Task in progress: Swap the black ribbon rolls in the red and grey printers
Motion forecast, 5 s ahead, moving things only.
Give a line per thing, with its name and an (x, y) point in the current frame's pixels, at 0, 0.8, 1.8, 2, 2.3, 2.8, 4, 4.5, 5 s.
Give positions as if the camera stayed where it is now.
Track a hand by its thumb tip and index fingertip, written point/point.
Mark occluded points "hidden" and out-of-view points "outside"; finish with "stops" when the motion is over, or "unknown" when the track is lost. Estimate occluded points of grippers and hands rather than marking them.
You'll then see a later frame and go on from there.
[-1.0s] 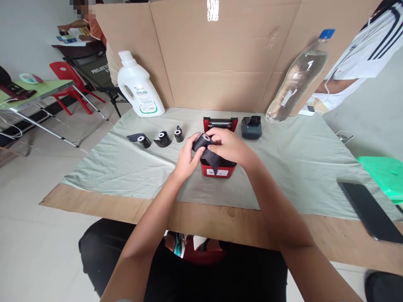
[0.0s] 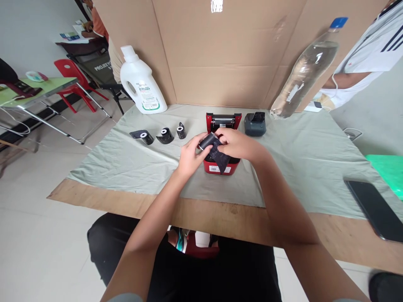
red printer with black lid: (222, 158) (222, 158) (221, 152) (220, 152) (219, 154) (220, 153) (226, 118) stops
small grey printer: (255, 124) (255, 124) (255, 124) (255, 124) (255, 124) (255, 124) (255, 120) (255, 134) (238, 161)
black ribbon roll: (208, 143) (221, 143) (221, 147) (221, 147) hidden hidden hidden hidden hidden
left hand: (211, 146)/(208, 135) (217, 160)/(218, 155) (215, 153)/(218, 155) (214, 154)/(219, 154) (215, 151)/(219, 149) (206, 146)/(207, 135) (206, 115)/(211, 111) (212, 138)/(209, 127) (224, 164)/(229, 150)
right hand: (221, 150)/(215, 143) (229, 145)/(226, 142) (234, 119)/(229, 116) (227, 119)/(223, 118) (221, 129)/(231, 146) (220, 127)/(227, 143) (239, 130)/(247, 113) (246, 144)/(266, 130) (231, 165)/(251, 148)

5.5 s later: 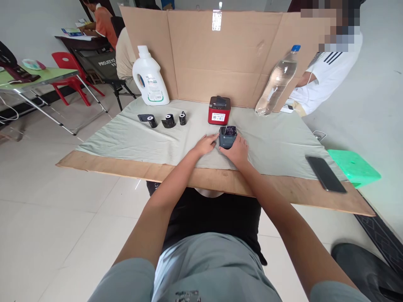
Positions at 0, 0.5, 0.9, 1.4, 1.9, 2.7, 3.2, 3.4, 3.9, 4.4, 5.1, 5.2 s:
small grey printer: (227, 138) (228, 138) (229, 138) (228, 138) (229, 137) (229, 137) (228, 139) (228, 138) (228, 134) (229, 132) (228, 129) (225, 128)
left hand: (216, 146)/(222, 136) (216, 145)/(223, 138) (215, 144)/(223, 139) (213, 144)/(222, 137) (213, 142)/(221, 136) (217, 141)/(224, 122) (216, 142)/(228, 127) (215, 142)/(228, 127) (216, 141)/(228, 128) (217, 140)/(228, 128) (219, 140)/(232, 130) (219, 139)/(231, 132)
right hand: (220, 148)/(236, 135) (219, 148)/(235, 135) (219, 147)/(234, 137) (219, 149)/(235, 137) (221, 146)/(235, 137) (249, 126)/(242, 121) (234, 133)/(233, 124) (234, 134)/(232, 126) (234, 112)/(233, 122) (236, 113)/(230, 125) (235, 120)/(236, 125) (233, 130)/(229, 133)

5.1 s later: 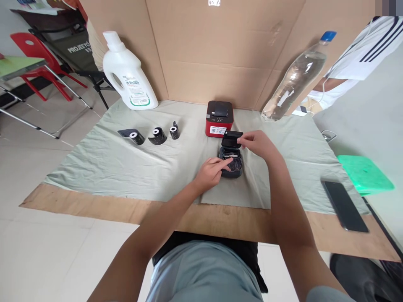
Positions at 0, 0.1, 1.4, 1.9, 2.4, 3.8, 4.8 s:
black ribbon roll: (174, 132) (174, 132) (174, 132) (174, 132) (174, 130) (248, 157) (229, 151)
thin black ribbon roll: hidden hidden (197, 124) (188, 131) hidden (191, 129) (191, 129)
left hand: (219, 169)/(235, 159) (219, 169)/(234, 162) (210, 150)/(213, 151) (213, 153)/(217, 154) (216, 158)/(216, 159) (226, 167)/(226, 169) (229, 172)/(227, 164)
right hand: (238, 141)/(239, 147) (236, 151)/(231, 154) (196, 125)/(195, 123) (182, 124)/(185, 118) (178, 132)/(172, 129) (240, 160)/(250, 156) (235, 154)/(233, 150)

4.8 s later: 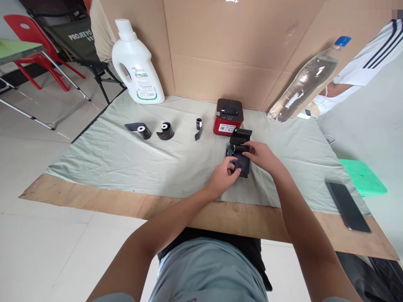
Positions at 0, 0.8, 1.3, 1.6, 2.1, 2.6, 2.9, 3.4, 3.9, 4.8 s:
small grey printer: (239, 159) (239, 159) (242, 157) (242, 159) (241, 159) (243, 161) (242, 161) (242, 161) (239, 159) (257, 142)
left hand: (240, 169)/(238, 162) (238, 168)/(238, 159) (237, 166)/(241, 164) (236, 167)/(240, 166) (239, 168)/(241, 168) (236, 163)/(236, 151) (237, 166)/(244, 156) (235, 164)/(236, 152) (229, 162)/(226, 148) (235, 178)/(232, 163)
right hand: (244, 153)/(242, 148) (242, 154)/(242, 147) (244, 136)/(240, 131) (242, 152)/(235, 144) (242, 152)/(237, 145) (241, 155)/(239, 150) (243, 153)/(239, 149) (244, 154)/(239, 147) (244, 159)/(254, 145) (247, 150)/(275, 135)

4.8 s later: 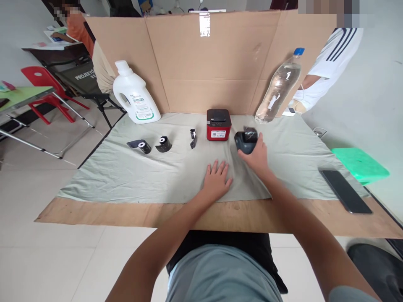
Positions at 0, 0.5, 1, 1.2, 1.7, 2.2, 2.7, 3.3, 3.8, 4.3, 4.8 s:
red printer with black lid: (219, 125) (219, 125) (219, 125) (219, 125) (219, 125) (218, 124) (225, 140) (225, 147) stops
small grey printer: (246, 142) (251, 129) stops
left hand: (232, 178)/(227, 164) (232, 185)/(232, 171) (222, 174)/(224, 167) (224, 176)/(225, 170) (219, 168)/(221, 160) (212, 137)/(209, 120) (212, 165)/(210, 141) (209, 173)/(210, 152) (209, 169)/(209, 149) (209, 169)/(212, 151) (207, 170)/(215, 154)
right hand: (239, 150)/(261, 133) (244, 135)/(264, 121) (237, 131)/(237, 127) (241, 132)/(240, 131) (232, 140)/(232, 135) (218, 134)/(226, 120) (225, 155)/(238, 134) (224, 166)/(240, 146) (223, 166)/(241, 145) (226, 165)/(236, 147) (230, 161)/(236, 146)

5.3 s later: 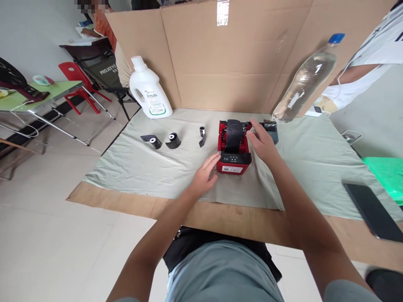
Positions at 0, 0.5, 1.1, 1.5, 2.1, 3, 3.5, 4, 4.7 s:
black ribbon roll: (233, 139) (233, 139) (230, 145) (229, 140) (215, 125) (214, 125) (217, 126) (189, 125) (194, 136)
left hand: (214, 174)/(221, 156) (216, 175)/(221, 156) (215, 175)/(222, 156) (208, 158)/(212, 149) (219, 130)/(217, 123) (216, 130)/(218, 123) (217, 130)/(218, 125) (189, 129)/(187, 121) (168, 135)/(171, 131)
right hand: (247, 133)/(248, 120) (241, 139)/(237, 145) (239, 148)/(235, 150) (233, 145)/(230, 142) (220, 128)/(218, 125) (219, 130)/(218, 121) (219, 128)/(219, 123) (228, 121)/(232, 112) (232, 119)/(235, 110)

